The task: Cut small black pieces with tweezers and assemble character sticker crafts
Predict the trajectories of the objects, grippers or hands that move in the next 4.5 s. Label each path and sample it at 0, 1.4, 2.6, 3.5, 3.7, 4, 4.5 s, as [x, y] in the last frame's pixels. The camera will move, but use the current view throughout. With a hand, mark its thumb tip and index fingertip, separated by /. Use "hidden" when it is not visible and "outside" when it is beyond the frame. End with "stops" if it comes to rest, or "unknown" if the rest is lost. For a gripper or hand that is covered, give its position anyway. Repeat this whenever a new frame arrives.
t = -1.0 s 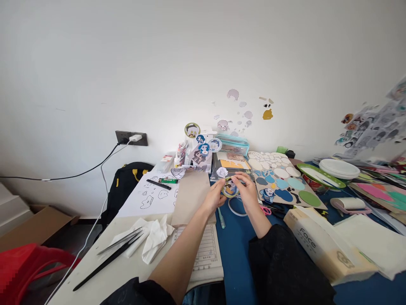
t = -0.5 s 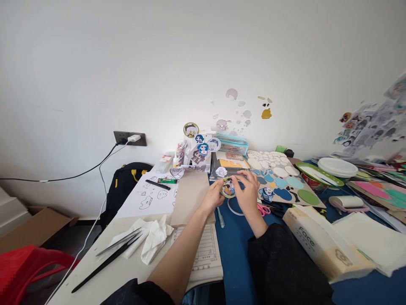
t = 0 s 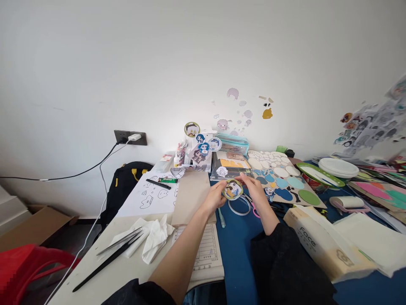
round gold-rimmed character badge: [233, 190] [227, 182] [229, 184] [230, 186] [231, 187] [233, 184] [237, 176]
left hand: [228, 180]/[230, 186] [223, 176]/[225, 181] [225, 177]/[227, 180] [227, 179]/[230, 179] [227, 180]/[231, 182] [225, 181]/[219, 171] [224, 178]/[222, 180]
right hand: [241, 173]/[234, 180] [234, 180]/[230, 187] [237, 177]/[235, 188] [234, 183]/[236, 188] [235, 183]/[236, 188] [238, 181]/[238, 184] [246, 173]/[241, 178]

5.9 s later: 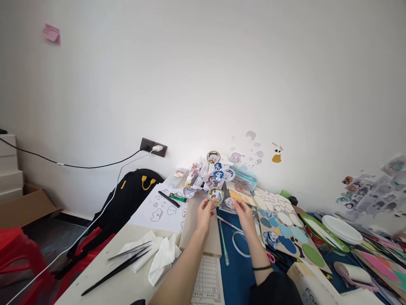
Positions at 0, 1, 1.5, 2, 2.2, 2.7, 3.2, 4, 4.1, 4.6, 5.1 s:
round gold-rimmed character badge: [216, 197] [243, 174] [253, 177] [239, 168] [240, 164] [233, 157] [230, 157] [229, 159] [229, 159] [226, 161] [226, 162]
right hand: [233, 200]/[231, 202] [241, 175]/[241, 178] [245, 178]/[247, 180] [248, 173]/[245, 174] [250, 172]/[244, 171] [245, 160]/[238, 159] [240, 159]/[236, 161] [233, 161]/[234, 164] [233, 161]/[234, 165] [230, 160]/[228, 162] [229, 159]/[228, 161]

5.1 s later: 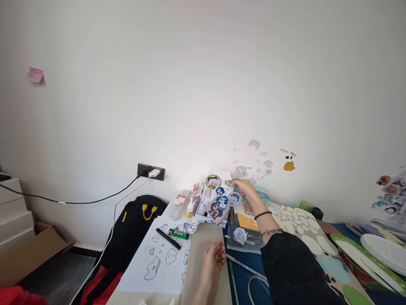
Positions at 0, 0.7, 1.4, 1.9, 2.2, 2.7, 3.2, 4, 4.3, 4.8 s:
round gold-rimmed character badge: [230, 183] [230, 182] [230, 173] [224, 170] [216, 172] [216, 171] [222, 167] [240, 239] [262, 240] [243, 258]
left hand: [221, 240]/[221, 244] [221, 240]/[221, 245] [221, 240]/[221, 245] [221, 240]/[221, 245] [219, 239]/[220, 244] [220, 238]/[221, 244] [221, 239]/[222, 245] [235, 246]/[236, 245] [235, 245]/[236, 248] [235, 246]/[238, 249]
right hand: [233, 179]/[232, 181] [232, 175]/[232, 177] [233, 168]/[232, 170] [224, 168]/[224, 169] [217, 167]/[218, 169] [218, 167]/[217, 168] [222, 165]/[222, 166] [240, 239]/[242, 242] [260, 239]/[260, 234] [243, 256]/[241, 254]

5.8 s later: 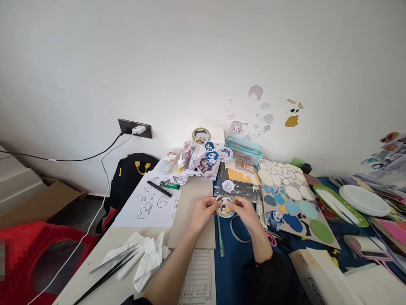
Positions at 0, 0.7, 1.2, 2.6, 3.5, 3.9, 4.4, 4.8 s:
round gold-rimmed character badge: [225, 206] [226, 200] [237, 155] [217, 132] stops
left hand: [224, 202]/[223, 203] [221, 203]/[216, 190] [217, 200]/[214, 195] [213, 195]/[213, 195] [218, 192]/[219, 192] [226, 184]/[230, 176] [224, 176]/[231, 178] [221, 174]/[227, 173]
right hand: [226, 202]/[227, 203] [232, 206]/[226, 208] [238, 151]/[242, 147] [235, 125]/[228, 125] [231, 185]/[230, 186] [232, 185]/[229, 189] [230, 189]/[225, 192] [238, 188]/[235, 188]

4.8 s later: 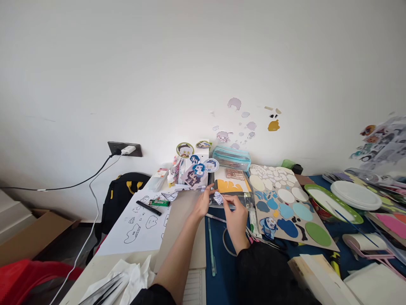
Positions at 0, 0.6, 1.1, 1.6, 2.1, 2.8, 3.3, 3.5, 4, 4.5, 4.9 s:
white line-art character cutout: [218, 197] [217, 202] [206, 206] [201, 211] [201, 212] [200, 213] [198, 212] [195, 209] [203, 216] [204, 213] [206, 209]
left hand: [209, 186]/[216, 184] [221, 204]/[216, 199] [209, 208]/[205, 204] [202, 211]/[202, 211] [202, 211]/[203, 210] [202, 211]/[202, 218] [200, 209]/[198, 216] [197, 207]/[197, 213] [196, 210]/[201, 218] [205, 214]/[205, 204] [203, 211]/[203, 216]
right hand: [225, 199]/[223, 199] [222, 199]/[223, 201] [215, 203]/[217, 194] [203, 213]/[205, 216] [204, 214]/[206, 219] [206, 210]/[205, 220] [211, 206]/[201, 216] [210, 206]/[204, 216] [206, 209]/[207, 213] [209, 209]/[209, 213] [209, 209]/[208, 208]

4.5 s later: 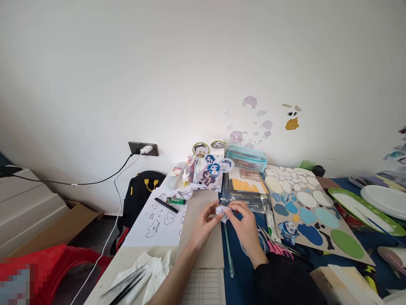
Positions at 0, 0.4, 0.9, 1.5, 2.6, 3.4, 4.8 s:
white line-art character cutout: [221, 213] [223, 209] [222, 209] [229, 204] [232, 204] [233, 203] [237, 204]
square purple-haired character card: [208, 178] [208, 178] [208, 178] [208, 178] [208, 178] [207, 178] [212, 190]
left hand: [222, 213]/[222, 203] [221, 210]/[220, 216] [220, 209]/[219, 215] [210, 203]/[214, 205] [198, 176]/[198, 178] [196, 176]/[200, 168] [204, 191]/[204, 195]
right hand: [226, 209]/[226, 212] [226, 209]/[224, 207] [227, 207]/[227, 207] [235, 202]/[234, 206] [238, 201]/[236, 205] [239, 201]/[237, 205] [243, 200]/[237, 200]

